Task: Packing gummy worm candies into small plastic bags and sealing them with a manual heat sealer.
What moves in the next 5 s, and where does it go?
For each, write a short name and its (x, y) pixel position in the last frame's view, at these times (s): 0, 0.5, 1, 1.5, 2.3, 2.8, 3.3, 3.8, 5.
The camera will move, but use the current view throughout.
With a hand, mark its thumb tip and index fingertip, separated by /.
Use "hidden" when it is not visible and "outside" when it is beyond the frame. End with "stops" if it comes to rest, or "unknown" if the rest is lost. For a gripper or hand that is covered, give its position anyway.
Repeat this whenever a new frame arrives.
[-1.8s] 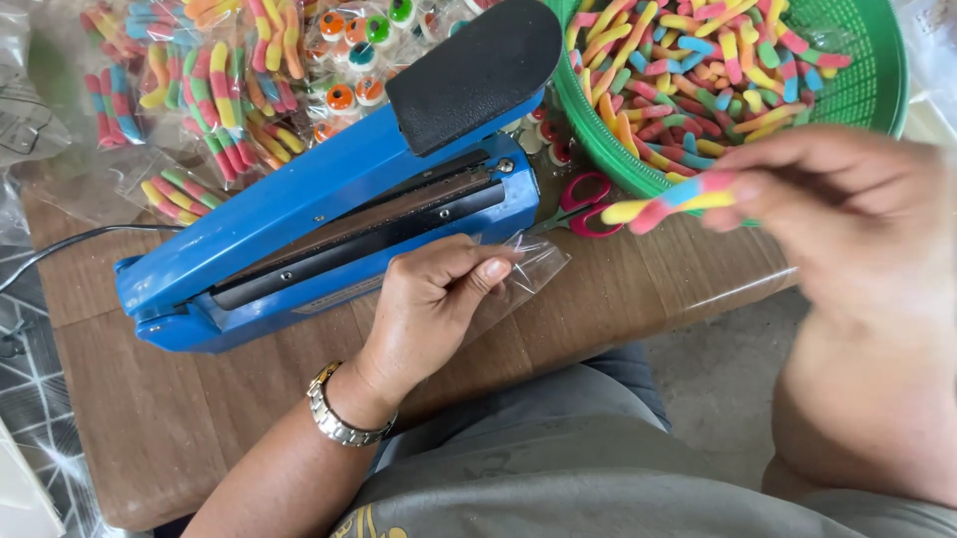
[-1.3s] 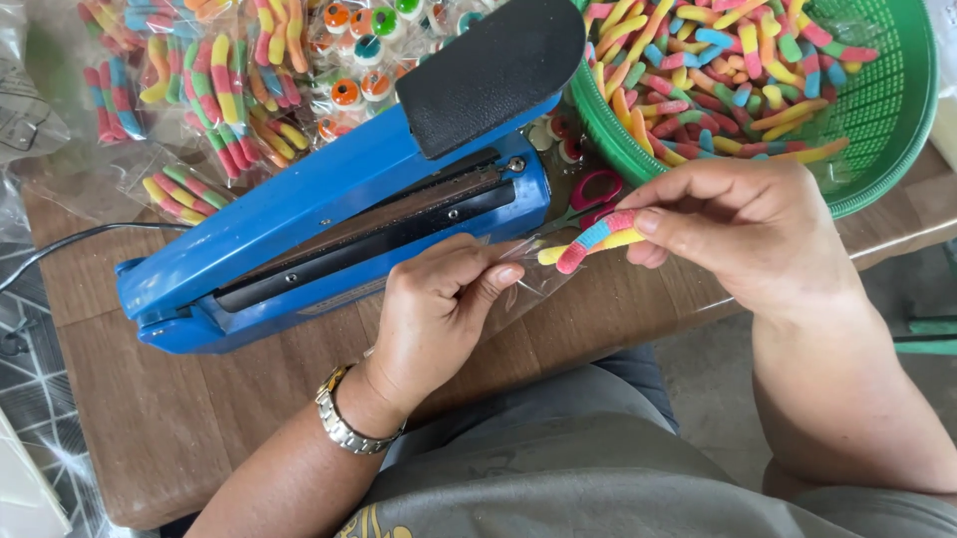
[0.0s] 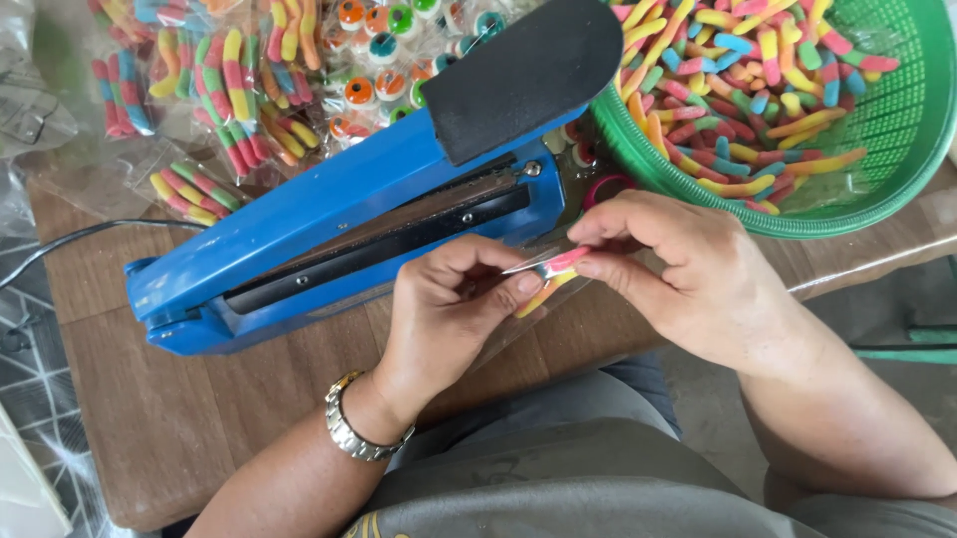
small clear plastic bag: (526, 302) (540, 304) (549, 310) (545, 298) (540, 297) (540, 294) (541, 313) (544, 289) (542, 275)
yellow and pink-blue gummy worm pair: (550, 279) (560, 289) (580, 295) (574, 279) (570, 279) (568, 272) (574, 305) (559, 279) (557, 263)
blue and pink gummy worm: hidden hidden hidden hidden (765, 112) (773, 139) (635, 272) (627, 232) (560, 231)
blue and pink gummy worm: hidden hidden hidden hidden (745, 131) (751, 148) (639, 297) (622, 256) (754, 56)
left hand: (537, 281)/(528, 278) (563, 323)/(543, 285) (564, 342)/(561, 318) (557, 328)/(555, 305) (550, 327)/(557, 298) (550, 323)/(558, 291) (556, 348)/(576, 301) (549, 317)/(566, 276) (549, 308)/(563, 250)
right hand: (578, 267)/(578, 240) (579, 288)/(586, 271) (739, 152)/(735, 142) (728, 166)/(709, 147) (785, 118)/(799, 83) (775, 144)/(789, 119) (681, 285)/(697, 272) (668, 257)/(681, 213) (809, 65)/(845, 16)

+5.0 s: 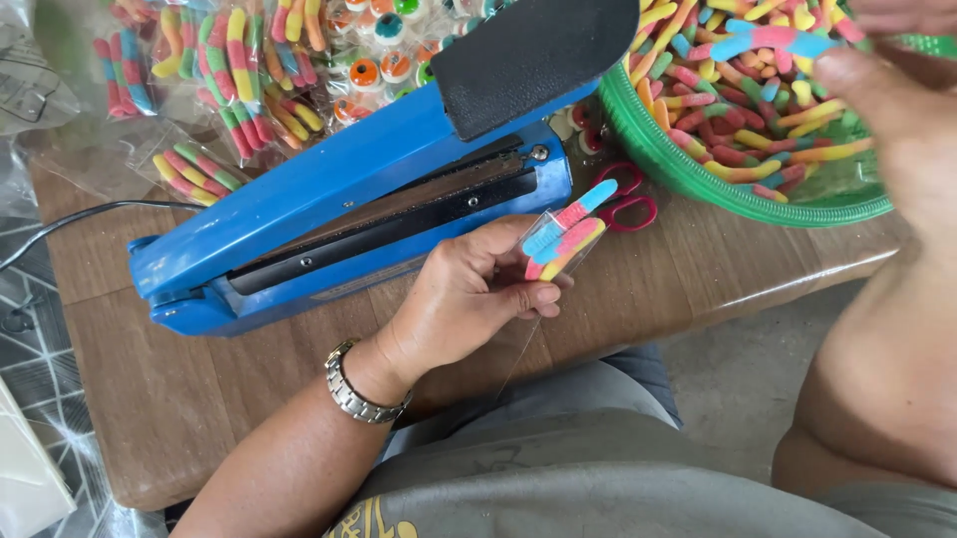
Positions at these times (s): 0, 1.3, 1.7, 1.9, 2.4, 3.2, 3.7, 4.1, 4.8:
small clear plastic bag: (550, 262) (573, 275) (616, 272) (607, 278) (589, 271) (578, 258) (582, 270) (532, 318) (412, 282)
yellow and pink-blue gummy worm pair: (565, 250) (590, 268) (613, 287) (587, 300) (577, 297) (571, 282) (571, 280) (544, 335) (426, 274)
blue and pink gummy worm: (570, 217) (551, 275) (569, 284) (565, 299) (557, 300) (548, 272) (549, 282) (515, 332) (397, 279)
blue and pink gummy worm: (770, 40) (743, 61) stops
left hand: (556, 295)/(572, 236) (556, 299)/(574, 245) (566, 316)/(580, 254) (577, 338)/(594, 275) (584, 336)/(549, 320) (574, 307)/(558, 297) (571, 295)/(555, 284) (547, 360)/(541, 357) (441, 301)/(455, 310)
right hand: (828, 49)/outside (597, 278)/(618, 272) (858, 223)/(800, 193) (834, 236)/(815, 150) (569, 323)/(571, 275) (574, 283)/(571, 252) (580, 269)/(582, 258) (556, 253)/(555, 246) (393, 311)/(374, 195)

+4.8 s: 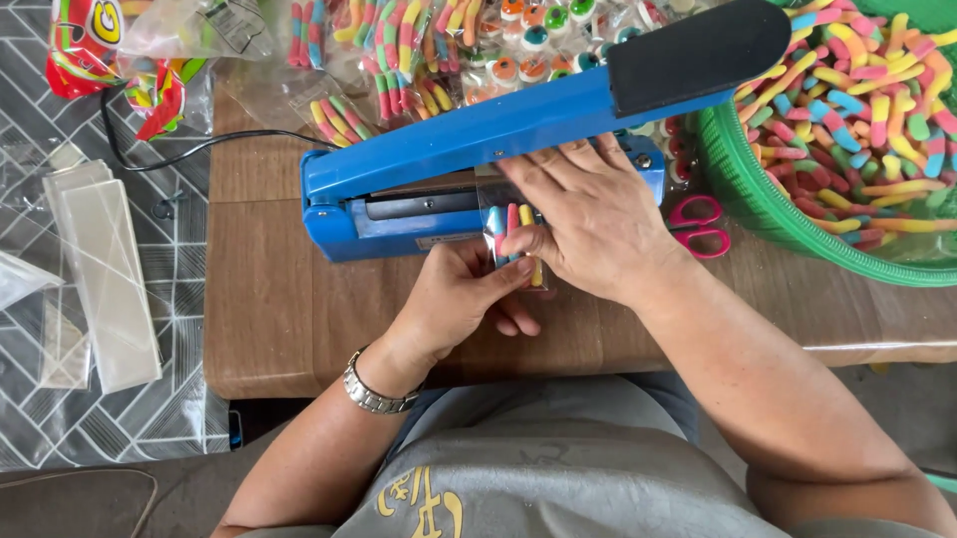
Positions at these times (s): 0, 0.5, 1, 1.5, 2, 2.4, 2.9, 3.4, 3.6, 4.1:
blue heat sealer: (496, 161) (491, 174) (486, 185) (481, 193) (482, 198) (481, 201) (480, 201) (479, 203) (484, 196) (490, 181)
left hand: (531, 260)/(537, 275) (529, 243)/(535, 262) (528, 241)/(535, 258) (536, 261)/(540, 275) (529, 283)/(555, 262) (529, 281)/(560, 267) (530, 286)/(560, 266) (529, 283)/(558, 251) (526, 280)/(556, 251) (523, 277)/(556, 252)

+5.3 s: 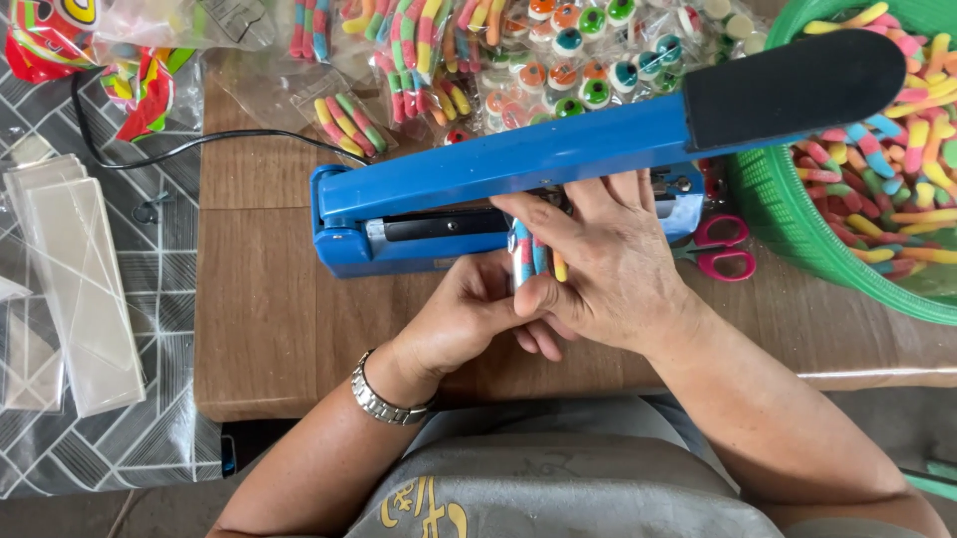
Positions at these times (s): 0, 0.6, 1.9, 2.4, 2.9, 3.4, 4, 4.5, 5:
blue heat sealer: (516, 179) (516, 179) hidden (508, 209) (506, 212) (502, 212) (502, 213) (500, 215) (506, 207)
small clear plastic bag: (538, 247) (541, 245) (544, 262) (545, 264) stops
yellow and pink-blue gummy worm pair: (549, 254) (550, 246) (552, 269) stops
blue and pink gummy worm: (522, 251) (523, 247) (526, 265) (529, 268) stops
left hand: (554, 299)/(560, 310) (556, 288)/(560, 295) (554, 288)/(571, 311) (556, 291)/(567, 319) (561, 301)/(570, 311) (562, 304)/(578, 290) stops
right hand: (528, 310)/(493, 198) (580, 176)/(577, 181) unknown

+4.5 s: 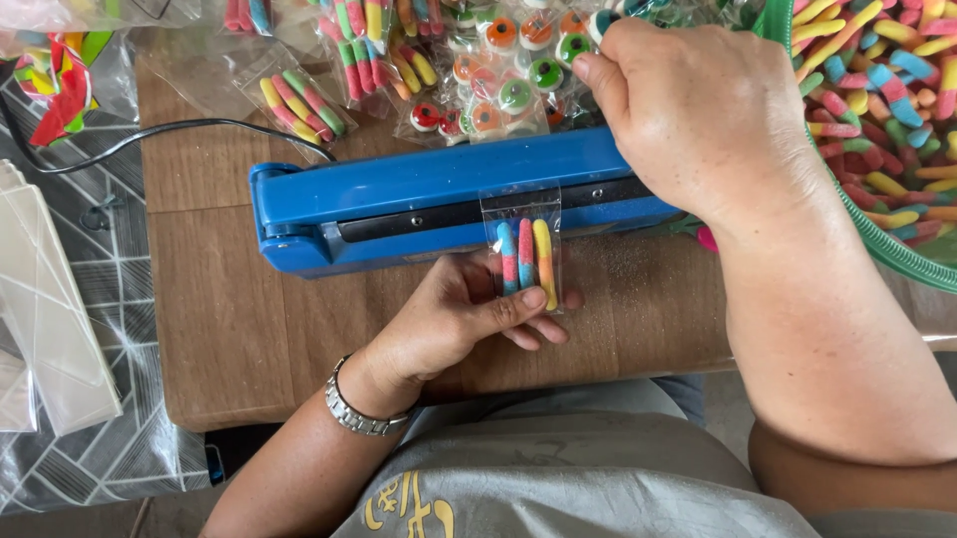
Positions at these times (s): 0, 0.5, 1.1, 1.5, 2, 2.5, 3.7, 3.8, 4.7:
blue heat sealer: (476, 197) (481, 187) (486, 165) stops
small clear plastic bag: (525, 254) (525, 262) (525, 255) (518, 253) (515, 247) (524, 252) (524, 252) (527, 251) (540, 274)
yellow and pink-blue gummy worm pair: (534, 262) (535, 268) (534, 261) (534, 253) (532, 255) (534, 261) (538, 261) (538, 262) (550, 283)
blue and pink gummy worm: (508, 262) (508, 267) (508, 261) (507, 259) (505, 252) (507, 262) (511, 261) (510, 261) (519, 285)
left hand: (543, 298)/(564, 281) (545, 307)/(567, 278) (545, 312)/(553, 290) (539, 321)/(548, 291) (537, 321)/(538, 301) (543, 309)/(561, 275) (543, 299)/(561, 290) (541, 302)/(565, 253) (549, 330)/(534, 197)
right hand: (586, 57)/(636, 86) (608, 21)/(680, 71) (572, 317)/(592, 154) (491, 338)/(518, 172) (490, 334)/(479, 180) (588, 142)/(607, 159) (581, 192)/(552, 173) (600, 196)/(602, 188) (573, 261)/(562, 224)

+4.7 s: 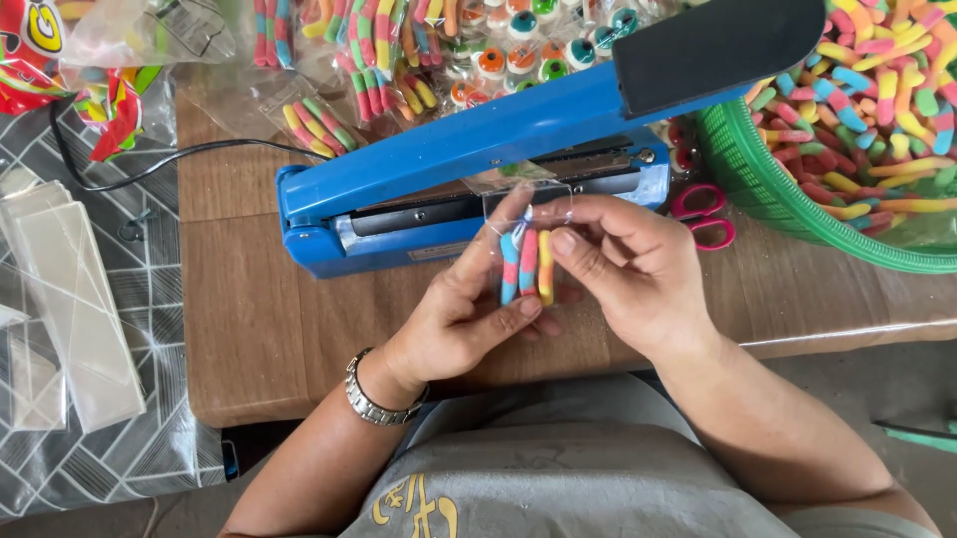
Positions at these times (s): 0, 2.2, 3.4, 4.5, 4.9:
clear plastic sleeve: (526, 182) (551, 296) (534, 293) (538, 300) (541, 308)
left hand: (537, 306)/(521, 193) (544, 311)/(544, 327) (527, 276)/(526, 276) (533, 280)/(558, 258) (536, 285)/(561, 261)
right hand: (555, 243)/(546, 214) (809, 84)/(783, 140) (805, 102)/(825, 77) unknown

